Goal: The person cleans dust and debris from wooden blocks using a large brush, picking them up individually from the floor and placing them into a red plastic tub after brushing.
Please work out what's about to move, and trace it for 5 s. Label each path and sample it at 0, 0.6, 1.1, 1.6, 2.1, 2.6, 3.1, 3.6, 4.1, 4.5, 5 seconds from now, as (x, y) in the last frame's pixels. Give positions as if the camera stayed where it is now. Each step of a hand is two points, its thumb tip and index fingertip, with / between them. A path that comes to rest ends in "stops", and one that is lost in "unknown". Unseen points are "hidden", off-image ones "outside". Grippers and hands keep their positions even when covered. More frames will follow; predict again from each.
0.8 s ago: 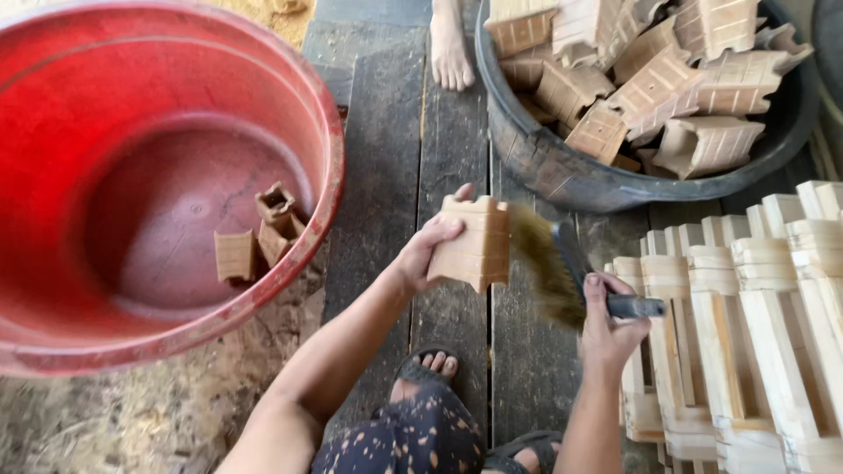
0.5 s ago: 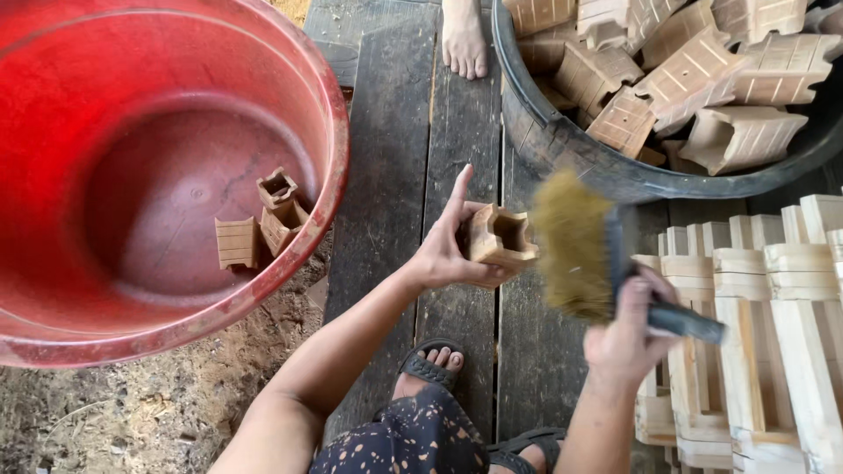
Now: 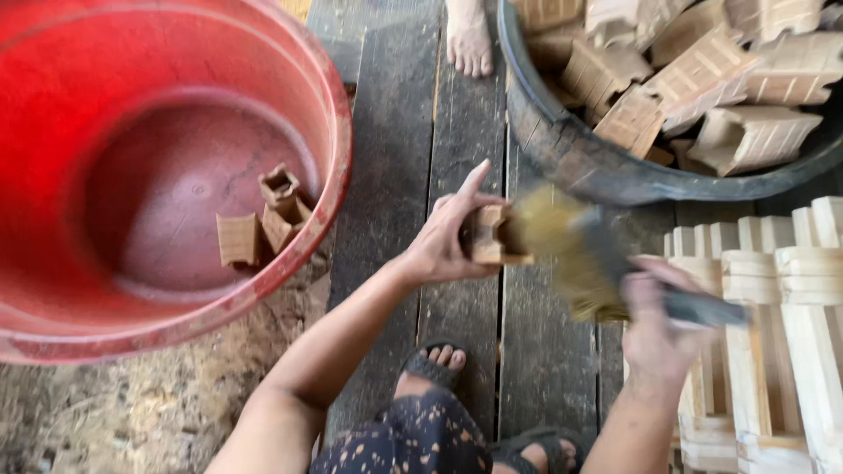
hand brush with dark handle and yellow bristles: (599, 257) (554, 249) (581, 251) (610, 268) (561, 267) (610, 272) (613, 318) (600, 316) (600, 312) (625, 312) (573, 257)
hollow grooved wooden block: (498, 234) (480, 229) (475, 204) (465, 203) (495, 223) (478, 228) (262, 143) (247, 249) stops
hollow grooved wooden block: (697, 75) (697, 75) (697, 75) (697, 75) (697, 75) (697, 75) (697, 75) (697, 75) (709, 63) (652, 37) (513, 179)
left hand: (495, 266)/(481, 158) (488, 239)/(455, 158) (480, 208)/(435, 185) (446, 192)/(448, 187) (474, 201)/(487, 184) (454, 217)/(488, 208) (276, 157)/(235, 127) (370, 99)/(348, 69) (729, 94)/(795, 50) (675, 83)/(651, 94) (503, 169)/(516, 166)
right hand: (630, 276)/(632, 263) (617, 266)/(624, 265) (579, 268)/(584, 267) (625, 291)/(628, 293) (575, 281)/(584, 274) (627, 286)/(633, 284) (635, 322)/(628, 329) (626, 319)/(624, 323) (626, 318)/(621, 318) (641, 330)/(648, 324) (586, 269)/(599, 264)

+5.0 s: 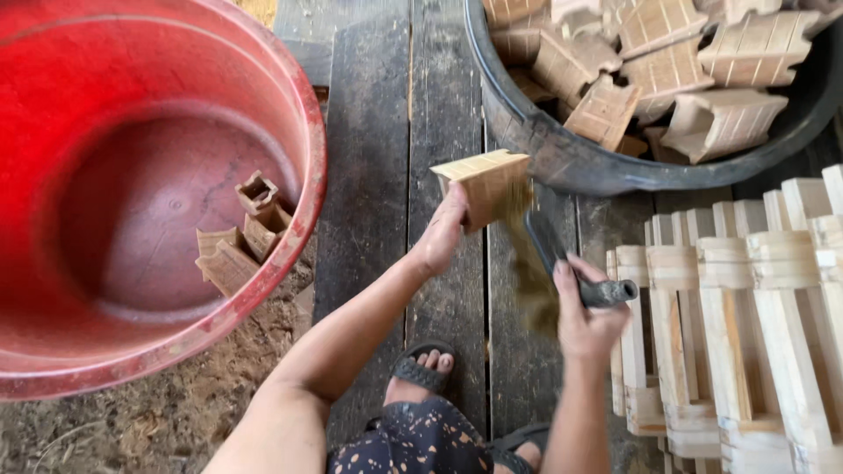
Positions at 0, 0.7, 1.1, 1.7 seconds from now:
hand brush with dark handle and yellow bristles: (548, 261) (566, 249) (549, 271) (569, 261)
left hand: (468, 181)/(485, 174) (446, 174)/(484, 180) (458, 194)/(485, 194) (463, 186)/(468, 188)
right hand: (561, 272)/(574, 266) (581, 254)/(592, 247) (567, 267)/(576, 266) (576, 266)/(587, 268)

